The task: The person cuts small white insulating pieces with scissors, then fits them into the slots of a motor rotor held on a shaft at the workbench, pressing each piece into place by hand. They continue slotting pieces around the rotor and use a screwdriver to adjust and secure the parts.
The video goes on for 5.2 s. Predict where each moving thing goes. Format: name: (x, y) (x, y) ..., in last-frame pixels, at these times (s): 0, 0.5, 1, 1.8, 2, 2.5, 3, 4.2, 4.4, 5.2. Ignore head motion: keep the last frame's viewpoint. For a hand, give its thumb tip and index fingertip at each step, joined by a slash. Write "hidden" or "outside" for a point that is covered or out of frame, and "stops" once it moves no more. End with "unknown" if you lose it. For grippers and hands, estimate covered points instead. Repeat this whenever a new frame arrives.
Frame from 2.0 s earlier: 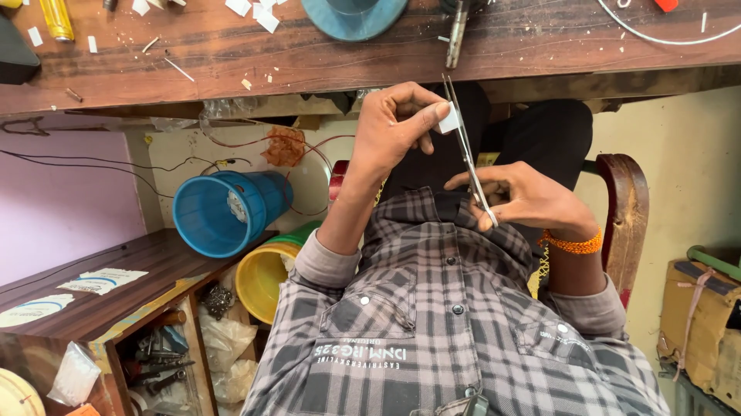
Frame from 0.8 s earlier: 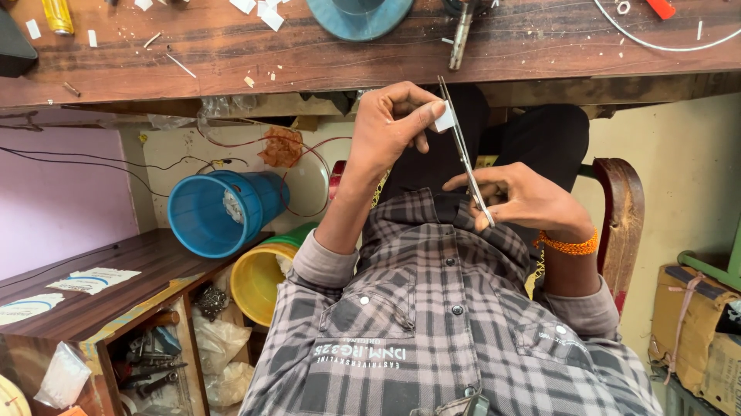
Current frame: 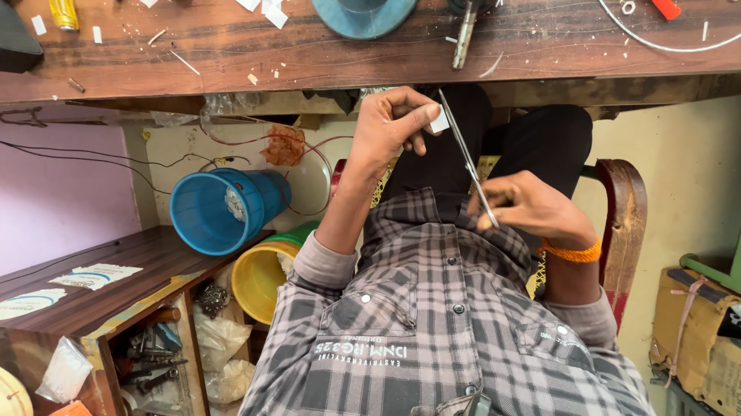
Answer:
steel scissors: (469, 164) (564, 56) (602, 13) (509, 41) (483, 97) (485, 90) (490, 79) (514, 53) (484, 102) (479, 139)
small white insulating piece: (439, 120) (469, 118) (485, 82) (456, 32) (453, 28) (452, 26) (453, 23) (466, 16) (478, 34) (467, 88)
left hand: (433, 109)/(436, 111) (466, 126)/(455, 35) (500, 84)/(495, 77) (448, 25)/(449, 4) (442, 22)/(441, 13) (444, 13)/(447, 11) (446, 6)/(448, 8) (456, 20)/outside (460, 36)/(461, 19) (456, 81)/(461, 73)
right hand: (477, 227)/(470, 213) (475, 138)/(478, 103) (505, 89)/(522, 67) (468, 127)/(459, 97) (483, 199)/(448, 152) (492, 190)/(469, 161) (501, 179)/(481, 153) (473, 129)/(467, 99) (463, 198)/(446, 144) (469, 227)/(460, 191)

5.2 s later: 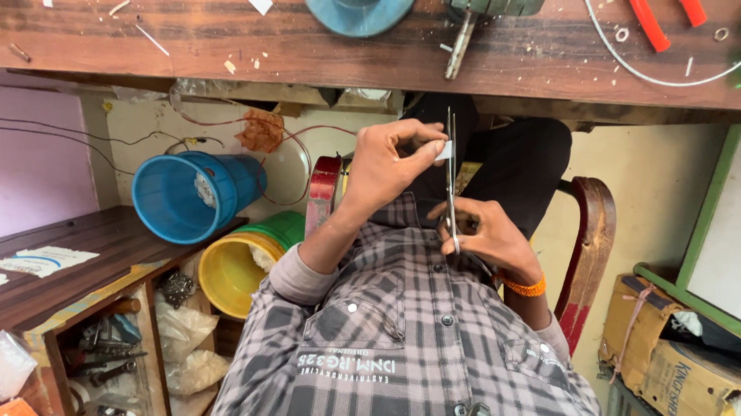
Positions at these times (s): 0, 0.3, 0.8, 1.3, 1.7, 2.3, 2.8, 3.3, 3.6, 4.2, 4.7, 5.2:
steel scissors: (450, 187) (456, 197) (586, 113) (593, 53) stops
small white insulating piece: (445, 150) (448, 160) (442, 147) (453, 143) (455, 146) (452, 169) (522, 176) (522, 154) (484, 141) (504, 144) (498, 141) hidden
left hand: (437, 145)/(441, 137) (443, 151)/(450, 150) (432, 150)/(435, 141) (443, 139)/(448, 135) (444, 145)/(446, 140) (445, 167)/(447, 164) (526, 186)/(535, 184) (515, 175)/(520, 156) (474, 137)/(480, 133) (493, 143)/(501, 137) (493, 141)/(489, 140) (478, 148)/(472, 142)
right hand: (438, 251)/(433, 220) (447, 251)/(450, 240) (556, 162)/(591, 110) (585, 66)/(574, 52) (462, 153)/(465, 136) (460, 176)/(468, 169) (519, 176)/(517, 165) (523, 147)/(518, 144) (493, 145)/(502, 123) (511, 147)/(518, 137) (492, 147)/(511, 143) (486, 140)/(480, 132)

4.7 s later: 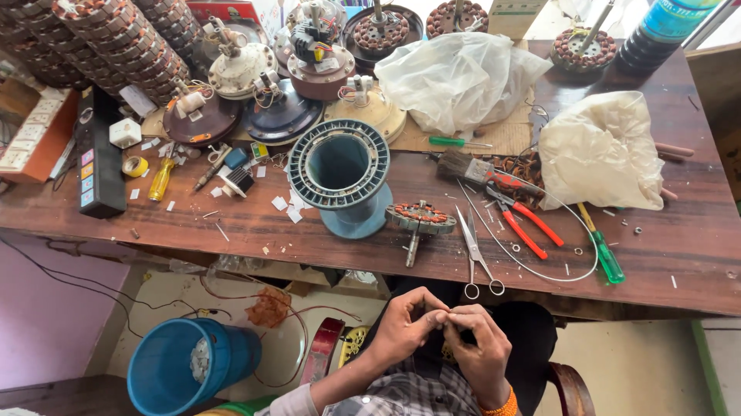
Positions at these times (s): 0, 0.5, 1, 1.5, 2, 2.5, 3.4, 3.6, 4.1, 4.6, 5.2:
small white insulating piece: (447, 314) hidden hidden hidden (441, 371) (463, 362) (529, 347) (516, 333) (454, 248) stops
copper-wound motor rotor on shaft: (420, 217) (420, 217) (420, 217) (420, 217) (420, 217) (420, 217) (438, 230) (443, 229) (441, 219) (444, 221) (448, 217)
left hand: (444, 314)/(443, 315) (432, 318)/(427, 313) (434, 319)/(427, 316) (435, 317)/(428, 319) (440, 376)/(443, 356) (455, 362)/(457, 336) (435, 242)/(442, 208) (443, 243)/(451, 213) (444, 241)/(446, 211) (447, 241)/(450, 212) (445, 234)/(452, 211)
right hand: (443, 318)/(453, 314) (442, 315)/(437, 308) (439, 317)/(436, 311) (435, 328)/(439, 318) (446, 367)/(448, 365) (467, 364)/(467, 366) (533, 348)/(539, 345) (517, 333)/(526, 326) (460, 244)/(461, 244) (459, 250)/(459, 249) (459, 248)/(463, 244)

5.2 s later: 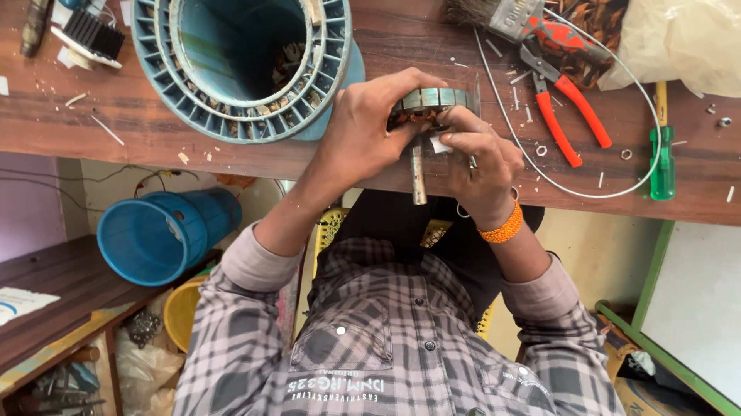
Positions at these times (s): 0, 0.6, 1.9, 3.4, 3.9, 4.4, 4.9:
small white insulating piece: (440, 143) (456, 144) (444, 111) (456, 114) (459, 105) (457, 105) (441, 131)
copper-wound motor rotor on shaft: (431, 106) (427, 108) (433, 115) (439, 115) (439, 105) (433, 112) (433, 147)
left hand: (425, 116)/(440, 78) (438, 107)/(447, 82) (433, 112)/(440, 84) (446, 121)/(445, 86) (447, 114)/(445, 83) (445, 114)/(451, 77) (427, 133)/(447, 89)
right hand: (446, 134)/(452, 134) (461, 139)/(460, 138) (458, 117)/(454, 104) (466, 115)/(465, 112) (471, 115)/(463, 106) (465, 122)/(450, 107) (448, 135)/(451, 126)

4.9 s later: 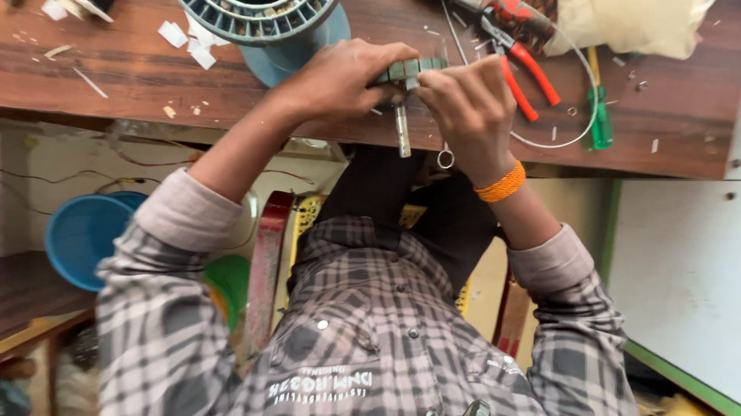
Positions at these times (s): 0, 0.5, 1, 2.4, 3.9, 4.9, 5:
small white insulating piece: (412, 82) (394, 96) (382, 104) hidden hidden hidden hidden
copper-wound motor rotor on shaft: (408, 72) (394, 84) (384, 91) (400, 109) (405, 102) (380, 85) (380, 84)
left hand: (399, 96)/(416, 56) (400, 114)/(399, 52) (387, 114)/(376, 75) (400, 130)/(391, 96) (390, 117)/(401, 87) (375, 101)/(371, 69) (375, 102)/(371, 69)
right hand: (418, 88)/(421, 74) (396, 106)/(408, 54) (393, 121)/(404, 72) (407, 117)/(423, 91) (418, 116)/(422, 83) (632, 77)/(650, 81) (631, 73)/(647, 69)

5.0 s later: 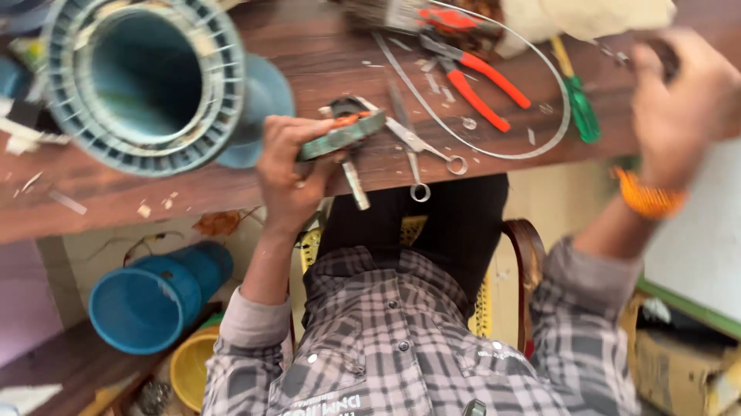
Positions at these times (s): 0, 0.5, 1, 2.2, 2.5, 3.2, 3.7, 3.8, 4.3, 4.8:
copper-wound motor rotor on shaft: (340, 134) (351, 124) (343, 133) (345, 138) (351, 132) (360, 156) (361, 151) (360, 149) stops
green-handled screwdriver with bare steel shaft: hidden hidden hidden (401, 143) (409, 146) (453, 192) (425, 187) (428, 179) (412, 176) (401, 146)
left hand: (342, 151)/(325, 125) (364, 147)/(354, 92) (356, 153)/(342, 104) (361, 154)/(340, 126) (365, 153)/(345, 127) (369, 181)/(359, 149) (373, 178)/(370, 145) (374, 177)/(371, 143) (366, 166)/(359, 110) (361, 162)/(371, 132)
right hand: (620, 48)/(640, 39) (444, 50)/(456, 17) unknown

